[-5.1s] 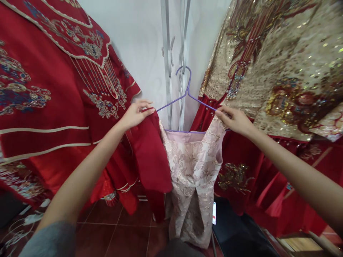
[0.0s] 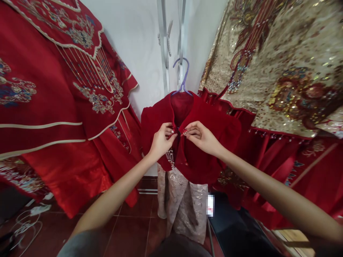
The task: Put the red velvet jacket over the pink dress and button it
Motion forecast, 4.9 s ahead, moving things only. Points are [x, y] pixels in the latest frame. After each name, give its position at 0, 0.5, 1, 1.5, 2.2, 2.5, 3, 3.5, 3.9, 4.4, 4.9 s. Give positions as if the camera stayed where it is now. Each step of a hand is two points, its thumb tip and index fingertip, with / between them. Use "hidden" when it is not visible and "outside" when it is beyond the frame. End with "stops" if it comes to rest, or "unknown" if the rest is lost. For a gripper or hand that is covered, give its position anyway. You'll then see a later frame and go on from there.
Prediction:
red velvet jacket: [190, 143] [189, 144] [188, 144] [188, 143] [189, 140] [189, 140] [188, 137] [192, 130] [186, 136] stops
left hand: [177, 135]/[172, 127] [179, 135]/[176, 131] [183, 132]/[180, 131] [184, 130]/[184, 130] [189, 129]/[185, 130] [187, 129]/[185, 131] [184, 128]/[186, 127] [187, 131]/[190, 131] [163, 138]/[173, 143] [166, 147]/[165, 144] [166, 144]/[163, 140]
right hand: [186, 137]/[188, 130] [183, 132]/[183, 128] [183, 129]/[184, 125] [185, 129]/[189, 120] [188, 129]/[190, 123] [188, 129]/[190, 122] [181, 151]/[192, 130] [204, 141]/[208, 132] [173, 155]/[171, 146] [169, 153]/[172, 148] [170, 142]/[172, 142]

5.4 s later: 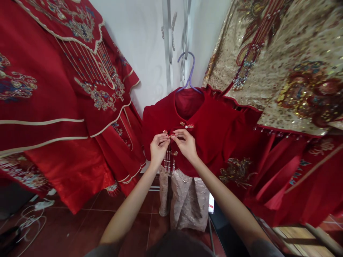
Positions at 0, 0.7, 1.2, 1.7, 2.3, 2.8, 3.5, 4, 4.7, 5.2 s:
left hand: [170, 140]/[166, 136] [169, 139]/[168, 136] [171, 153]/[168, 148] [181, 158]/[181, 157] [184, 166]/[169, 151] unknown
right hand: [173, 136]/[174, 133] [172, 135]/[172, 132] [199, 148]/[198, 144] [186, 158]/[187, 152] [190, 157]/[192, 156] [190, 157]/[192, 157] [184, 165]/[187, 162] [184, 167]/[185, 164] [173, 156]/[174, 154] [175, 154]/[174, 153]

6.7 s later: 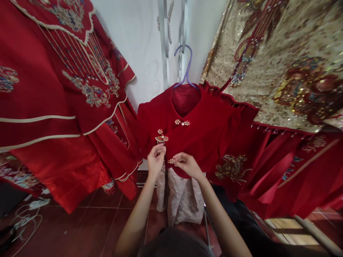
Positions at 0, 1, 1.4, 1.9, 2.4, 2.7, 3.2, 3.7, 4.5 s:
red velvet jacket: [188, 132] [187, 133] [187, 134] [192, 137] [191, 134] [194, 135] [189, 111] [170, 110] [137, 144]
left hand: [165, 148]/[164, 145] [167, 136]/[166, 135] [166, 135]/[160, 134] [183, 125]/[183, 123] [180, 121]/[182, 120] [166, 113]/[168, 99] [145, 95]/[147, 95] [140, 90]/[138, 90] [130, 106]/[128, 106]
right hand: [173, 161]/[173, 159] [174, 166]/[172, 162] [177, 169]/[175, 165] [192, 179]/[190, 174] [197, 137]/[194, 135] [177, 118]/[184, 106] [203, 106]/[235, 76] [211, 113]/[217, 108] [204, 100]/[205, 103]

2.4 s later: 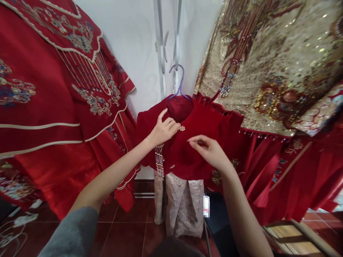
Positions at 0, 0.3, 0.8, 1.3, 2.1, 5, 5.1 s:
red velvet jacket: [186, 140] [189, 140] [184, 118] [167, 118] [136, 150] [166, 173] [165, 173]
pink sleeveless dress: [180, 197] [180, 197] [180, 197] [180, 197] [180, 197] [205, 188] [205, 188]
left hand: [176, 127]/[178, 127] [163, 120]/[165, 108] [145, 105]/[146, 105] [140, 100]/[139, 100] [130, 114]/[129, 115] [178, 142]/[176, 142] [181, 143]/[179, 143]
right hand: [191, 142]/[189, 140] [173, 125]/[180, 114] [196, 114]/[222, 89] [204, 120]/[209, 116] [197, 109]/[198, 112] unknown

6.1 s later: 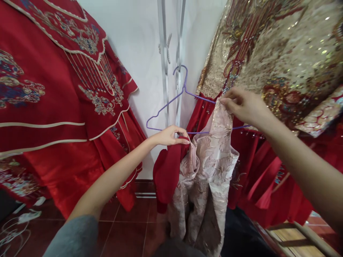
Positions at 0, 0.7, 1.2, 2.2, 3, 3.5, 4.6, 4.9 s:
red velvet jacket: [167, 171] [149, 164] [136, 156] [138, 159] [149, 155] [132, 145] [167, 110] [177, 115]
pink sleeveless dress: [203, 182] [191, 178] [188, 175] [189, 175] [189, 175] [185, 177] [181, 175] [181, 175]
left hand: [188, 145]/[186, 144] [145, 127]/[142, 128] [140, 125]/[136, 126] [139, 120]/[136, 120] [150, 112]/[146, 113] [146, 103]/[143, 104] [155, 84]/[154, 86] [153, 92]/[151, 92]
right hand: [229, 100]/[231, 102] [219, 107]/[221, 111] [218, 107]/[220, 111] [223, 104]/[224, 106] [214, 109]/[217, 114] [213, 110]/[216, 116] [181, 115]/[186, 115] unknown

